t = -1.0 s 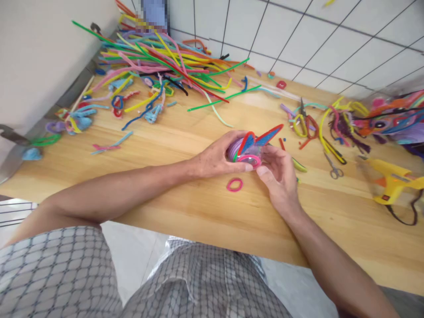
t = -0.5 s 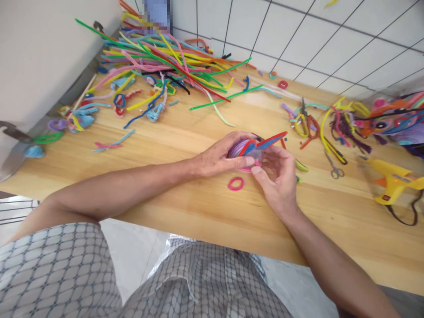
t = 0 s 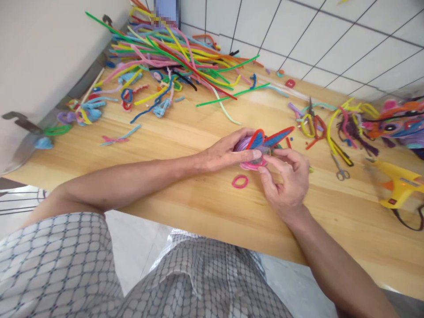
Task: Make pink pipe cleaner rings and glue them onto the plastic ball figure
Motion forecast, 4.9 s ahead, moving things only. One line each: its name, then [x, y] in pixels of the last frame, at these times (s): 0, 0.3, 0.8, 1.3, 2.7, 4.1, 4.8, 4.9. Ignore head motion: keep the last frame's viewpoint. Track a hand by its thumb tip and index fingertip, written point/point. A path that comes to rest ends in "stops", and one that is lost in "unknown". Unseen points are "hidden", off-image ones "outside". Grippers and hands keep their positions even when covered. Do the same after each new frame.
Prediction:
left hand: [262, 155]/[264, 140] [260, 163]/[271, 136] [260, 169]/[268, 139] [258, 176]/[261, 119] [250, 148]/[251, 138] [253, 155]/[258, 143] [252, 155]/[254, 150] [252, 155]/[252, 149]
right hand: [259, 166]/[262, 156] [261, 165]/[264, 154] [262, 168]/[262, 155] [257, 166]/[260, 149] [253, 162]/[251, 167] [256, 161]/[254, 146] [280, 159]/[272, 154] [284, 159]/[275, 155]

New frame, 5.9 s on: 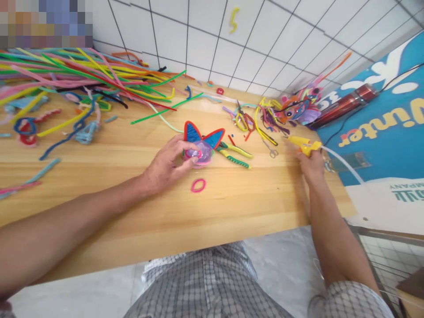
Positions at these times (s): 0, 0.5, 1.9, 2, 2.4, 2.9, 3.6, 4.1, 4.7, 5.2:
yellow hot glue gun: [305, 145] [270, 168] [253, 163] [266, 157] [332, 145] [307, 148] [313, 146] [307, 140] [307, 140] [316, 138]
left hand: [198, 161]/[198, 155] [197, 159]/[198, 152] [196, 158]/[200, 150] [196, 158]/[200, 151] [196, 158]/[197, 151] [190, 158]/[194, 152] stops
right hand: [296, 151]/[306, 151] [260, 173]/[266, 174] [248, 168]/[253, 163] [257, 164]/[264, 165] [313, 151]/[318, 154] [303, 153]/[311, 154] [308, 151]/[315, 151] [303, 146]/[311, 148] [303, 147]/[312, 148] [308, 144]/[313, 144]

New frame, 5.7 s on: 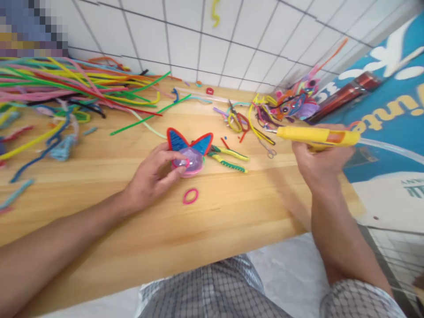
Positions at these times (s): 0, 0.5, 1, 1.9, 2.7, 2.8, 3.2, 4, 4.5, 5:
yellow hot glue gun: [292, 143] [242, 160] [239, 158] [242, 155] [242, 156] [242, 156] [244, 158] [237, 159] stops

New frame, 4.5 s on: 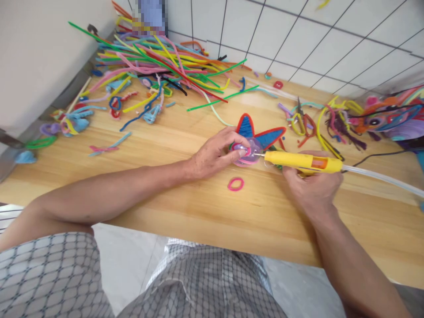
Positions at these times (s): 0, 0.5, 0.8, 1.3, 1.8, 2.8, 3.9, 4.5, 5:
yellow hot glue gun: [305, 163] [308, 163] [306, 163] [309, 163] [336, 157] [391, 144] [396, 181] stops

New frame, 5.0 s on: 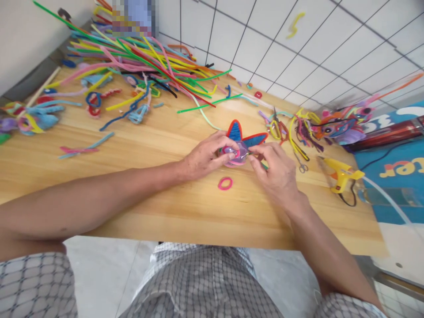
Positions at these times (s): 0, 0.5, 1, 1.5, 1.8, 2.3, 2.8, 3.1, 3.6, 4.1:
yellow hot glue gun: [342, 174] [342, 174] [342, 172] [342, 171] [355, 164] [300, 156] [285, 161] stops
right hand: [250, 155]/[247, 154] [284, 162]/[287, 164] [329, 154]/[327, 154] [330, 176]/[345, 182] [336, 170]/[335, 172] [272, 159]/[281, 159] [267, 164]/[274, 159] stops

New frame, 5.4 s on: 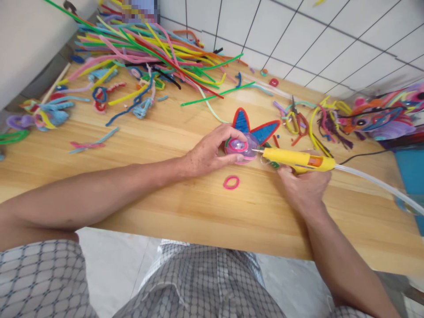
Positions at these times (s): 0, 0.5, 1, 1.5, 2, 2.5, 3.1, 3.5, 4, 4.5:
yellow hot glue gun: [301, 160] [299, 160] [301, 161] [303, 162] [299, 162] [293, 160] [287, 159] [288, 158] stops
left hand: [243, 160]/[244, 145] [242, 160]/[244, 145] [241, 160]/[242, 141] [240, 160]/[241, 140] [242, 161]/[240, 140] [240, 157]/[236, 138] stops

